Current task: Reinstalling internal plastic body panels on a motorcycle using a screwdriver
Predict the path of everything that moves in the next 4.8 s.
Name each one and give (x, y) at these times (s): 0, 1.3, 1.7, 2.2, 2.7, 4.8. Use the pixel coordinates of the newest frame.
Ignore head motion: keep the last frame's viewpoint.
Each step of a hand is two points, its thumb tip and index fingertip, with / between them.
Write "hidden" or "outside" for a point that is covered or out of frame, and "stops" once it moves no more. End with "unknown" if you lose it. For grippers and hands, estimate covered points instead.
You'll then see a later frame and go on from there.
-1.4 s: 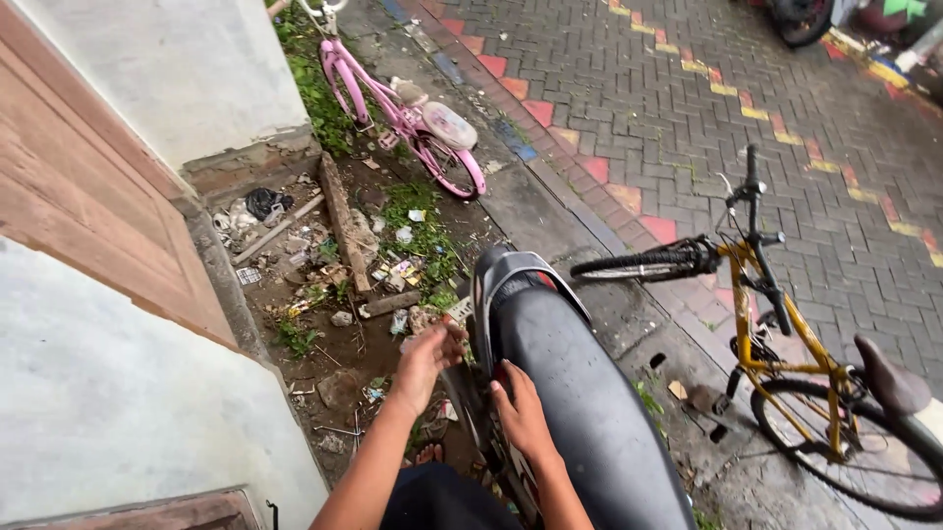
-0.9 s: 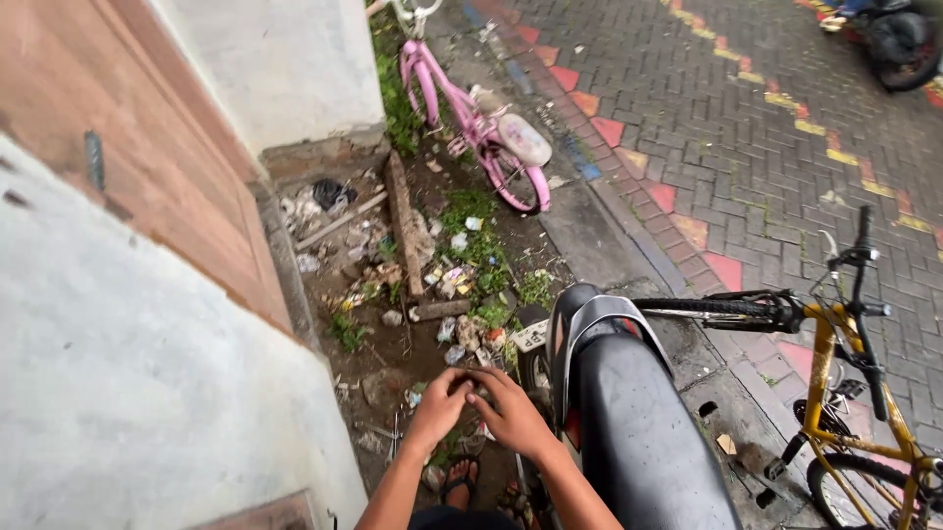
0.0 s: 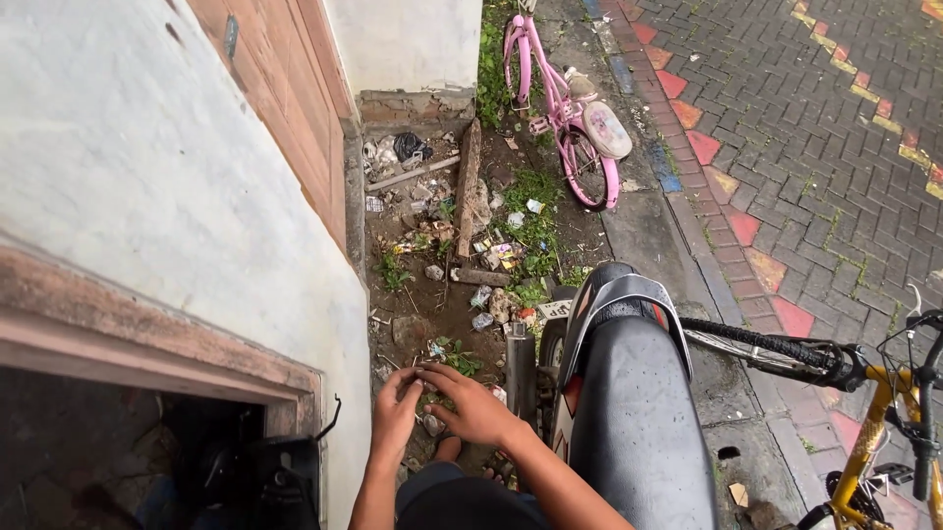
left hand: (418, 381)/(423, 369) (383, 442)/(377, 430) (385, 436)/(380, 425) (449, 405)/(438, 382) (452, 387)/(447, 378) (461, 339)/(468, 346)
right hand: (427, 408)/(416, 371) (467, 407)/(462, 373) (479, 393)/(477, 367) (475, 391)/(473, 365) (447, 370)/(450, 362) (482, 369)/(488, 376)

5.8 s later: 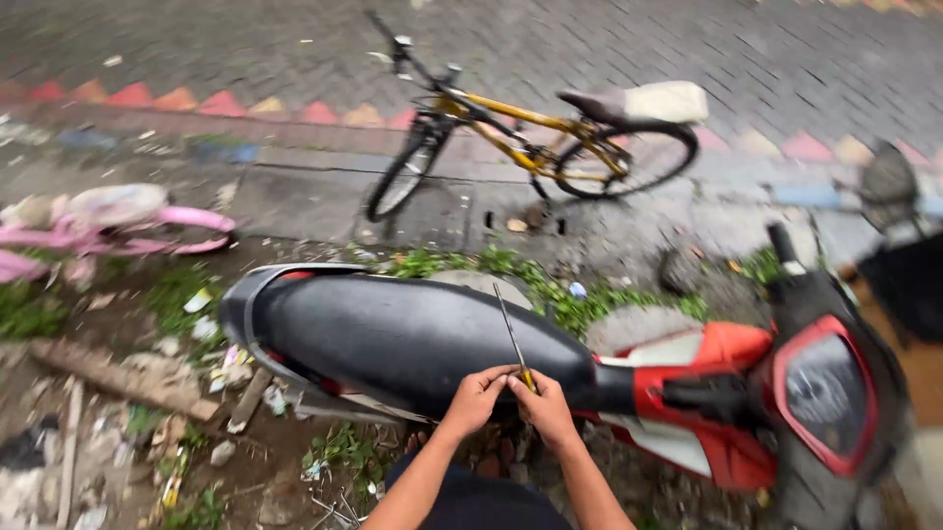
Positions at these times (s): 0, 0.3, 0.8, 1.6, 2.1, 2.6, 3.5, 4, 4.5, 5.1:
yellow-handled screwdriver: (514, 342) (588, 377) (641, 464) (502, 334) (372, 342) (260, 417) outside outside outside outside
left hand: (507, 376)/(519, 368) (566, 408)/(573, 405) (507, 393)/(508, 371) (421, 419)/(412, 401) (338, 424)/(326, 404) (235, 486)/(215, 467) outside outside outside outside
right hand: (511, 379)/(510, 385) (574, 417)/(572, 411) (617, 484)/(618, 483) (504, 369)/(514, 368) (374, 369)/(393, 370) (269, 440)/(281, 430) outside outside outside outside

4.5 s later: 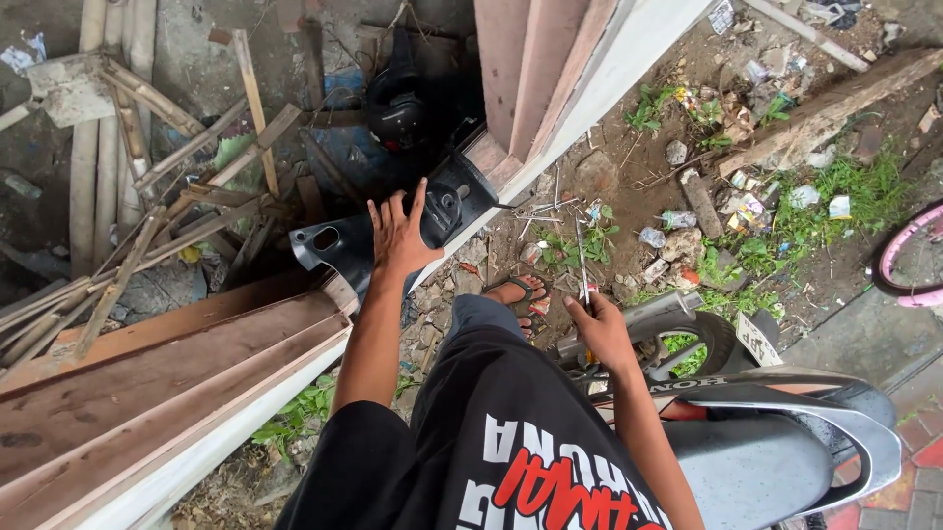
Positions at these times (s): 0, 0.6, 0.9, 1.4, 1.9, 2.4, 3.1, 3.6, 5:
yellow-handled screwdriver: (582, 271) (478, 214) (432, 190) (440, 187) (441, 200) (418, 203) (432, 199) (429, 194) (434, 189)
black plastic cover panel: (417, 225) (376, 247) (375, 237) (374, 241) (378, 242) (382, 242) (386, 241) (390, 242) (382, 235)
silver screw with washer: hidden (430, 216) (430, 216) (427, 214) (454, 229) hidden hidden hidden hidden
left hand: (437, 251)/(422, 178) (406, 237)/(336, 159) (401, 224)/(321, 152) (400, 230)/(325, 158) (403, 230)/(329, 160) (406, 230)/(333, 159) (411, 230)/(346, 160) (414, 232)/(355, 159) (408, 228)/(344, 157)
right hand: (570, 301)/(574, 321) (476, 251)/(475, 245) (437, 224)/(443, 223) (426, 218)/(440, 220) (444, 230)/(447, 230) (428, 232)/(438, 231) (435, 231)/(447, 225) (429, 232)/(442, 226) (434, 224)/(436, 224)

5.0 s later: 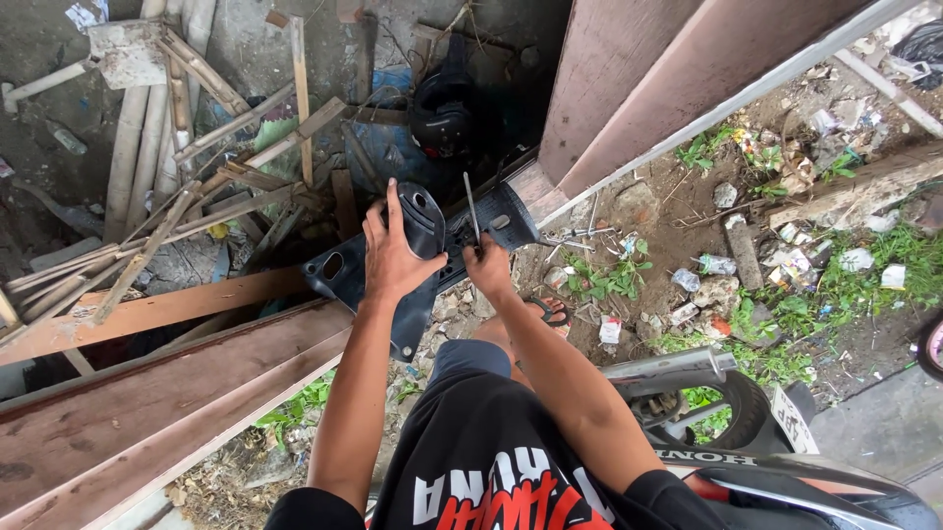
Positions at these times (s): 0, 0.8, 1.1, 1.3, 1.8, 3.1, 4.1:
yellow-handled screwdriver: (473, 215) (455, 212) (452, 214) (454, 220) (460, 224) (519, 265) (622, 329)
black plastic cover panel: (415, 265) (418, 266) (419, 264) (419, 263) (420, 262) (439, 254) (459, 252)
left hand: (443, 259)/(389, 180) (442, 258)/(389, 180) (444, 257)/(393, 178) (443, 256)/(393, 177) (445, 254)/(393, 177) (463, 266)/(434, 186) (486, 276)/(470, 198)
right hand: (468, 251)/(469, 251) (463, 240)/(473, 236) (462, 238)/(471, 235) (461, 242)/(470, 238) (464, 238)/(473, 237) (511, 283)/(516, 298) (600, 337)/(601, 339)

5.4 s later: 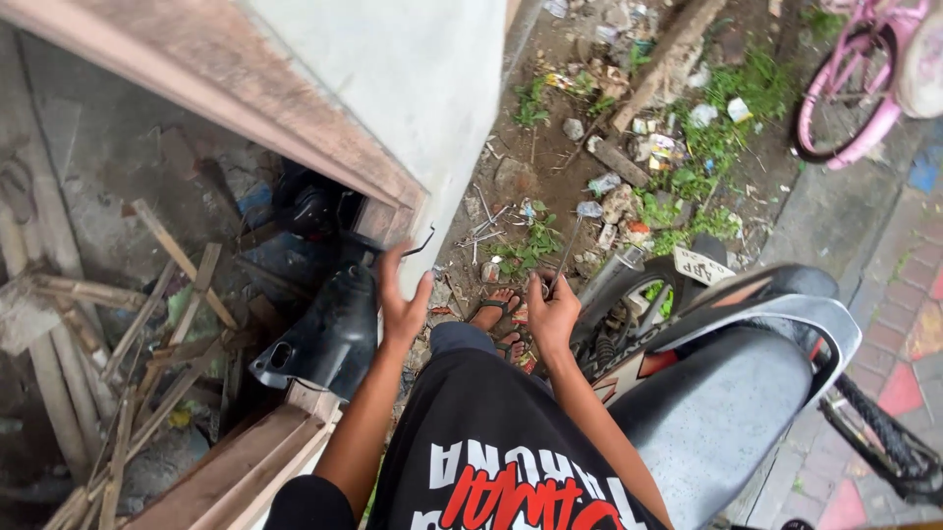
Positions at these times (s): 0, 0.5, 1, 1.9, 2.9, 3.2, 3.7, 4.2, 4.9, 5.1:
yellow-handled screwdriver: (563, 262) (660, 275) (777, 416) outside outside outside outside outside outside outside
left hand: (431, 272)/(408, 243) (651, 273)/(663, 290) (720, 376)/(715, 388) outside outside outside outside outside outside outside
right hand: (536, 278)/(534, 276) (644, 294)/(658, 287) (744, 408)/(748, 400) outside outside outside outside outside outside outside

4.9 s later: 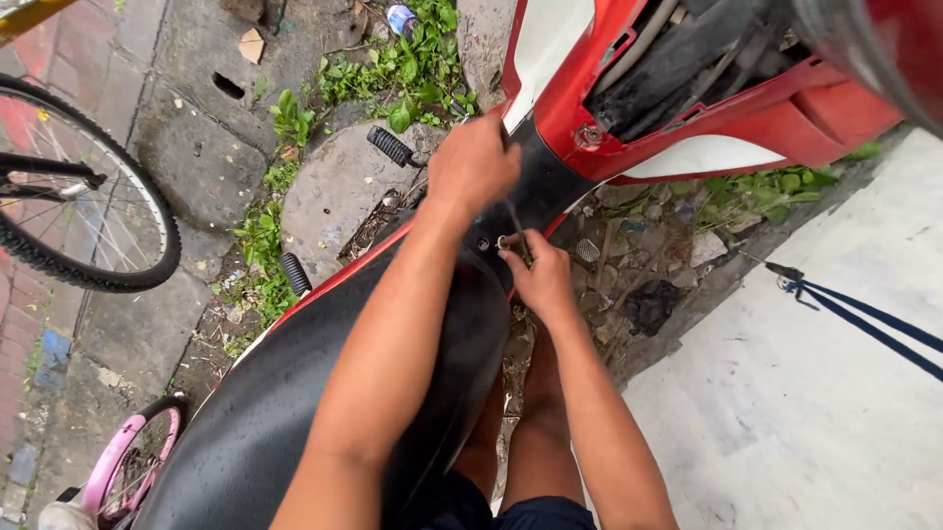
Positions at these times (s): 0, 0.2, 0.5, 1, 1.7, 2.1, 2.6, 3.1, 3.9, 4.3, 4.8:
yellow-handled screwdriver: (520, 236) (508, 239) (502, 241) hidden hidden (517, 230) (596, 225) (578, 225) (545, 220) (545, 218) (533, 212)
left hand: (519, 149)/(503, 148) (534, 149)/(525, 149) (533, 147)/(523, 149) (536, 151)/(526, 155) (534, 153)/(522, 158) (532, 155)/(521, 160) (522, 200)/(526, 202) (522, 199)/(524, 197) (538, 175)/(543, 176) (581, 198)/(584, 196) (583, 173)/(582, 176)
right hand: (505, 252)/(507, 241) (496, 248)/(495, 239) (488, 245)/(489, 240) (488, 250)/(482, 248) (499, 255)/(485, 248) (526, 250)/(518, 230) (609, 228)/(590, 228) (564, 228)/(565, 223) (521, 239)/(531, 230) (509, 244)/(520, 250) (578, 190)/(603, 151)

